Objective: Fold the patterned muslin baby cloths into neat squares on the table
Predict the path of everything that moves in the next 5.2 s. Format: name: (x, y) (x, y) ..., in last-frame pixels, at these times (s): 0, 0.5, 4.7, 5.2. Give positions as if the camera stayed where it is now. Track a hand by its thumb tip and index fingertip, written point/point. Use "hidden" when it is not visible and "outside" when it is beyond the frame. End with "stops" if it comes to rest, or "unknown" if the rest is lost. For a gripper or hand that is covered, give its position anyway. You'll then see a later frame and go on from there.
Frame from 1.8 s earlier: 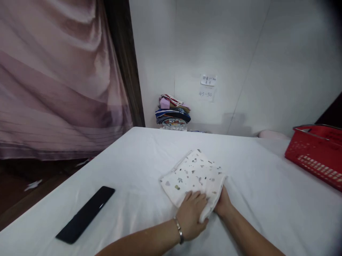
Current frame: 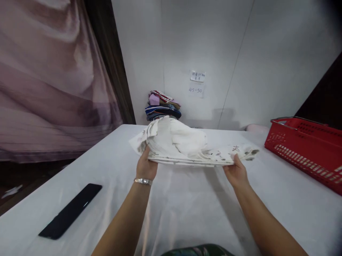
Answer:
white patterned muslin cloth: (188, 145) (193, 171) (190, 165) (179, 167)
left hand: (149, 146)/(151, 140) (135, 170)/(131, 165) (134, 142)/(133, 140) unknown
right hand: (234, 154)/(230, 149) (252, 186)/(249, 184) (249, 107)/(245, 109) (204, 188)/(200, 166)

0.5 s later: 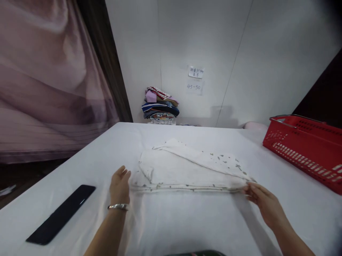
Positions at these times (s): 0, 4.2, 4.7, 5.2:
white patterned muslin cloth: (190, 171) (187, 165) (176, 167) (173, 156)
left hand: (130, 171)/(125, 165) (127, 142)/(127, 139) unknown
right hand: (250, 186)/(247, 184) (249, 105)/(244, 107) (201, 189)/(197, 166) (217, 161)/(212, 160)

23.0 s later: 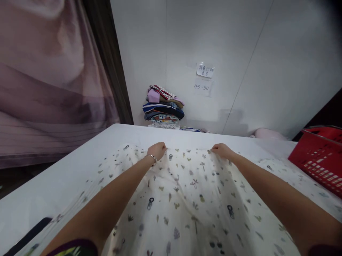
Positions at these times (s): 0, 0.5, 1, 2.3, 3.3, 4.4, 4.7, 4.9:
white patterned muslin cloth: (187, 203) (185, 197) (185, 197) (168, 200) (161, 218) (194, 244) (203, 247) (204, 248)
left hand: (166, 148)/(165, 150) (169, 149)/(168, 150) (169, 149)/(168, 150) (155, 148)/(151, 146) (119, 175)/(125, 168) outside/(102, 252) outside outside
right hand: (212, 149)/(212, 153) (207, 147)/(207, 148) (194, 151)/(192, 149) (188, 149)/(187, 150) (121, 179)/(120, 174) (119, 231)/(119, 225) outside/(111, 240) outside/(112, 248)

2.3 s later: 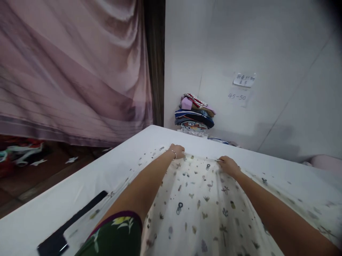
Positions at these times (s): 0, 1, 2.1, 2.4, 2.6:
white patterned muslin cloth: (195, 210) (194, 228) outside outside outside
left hand: (186, 152)/(183, 150) (161, 170)/(165, 166) (133, 243)/(145, 237) outside/(143, 246) outside
right hand: (220, 161)/(218, 162) (162, 175)/(160, 170) (157, 224)/(155, 218) outside/(149, 229) (155, 253)/(150, 237)

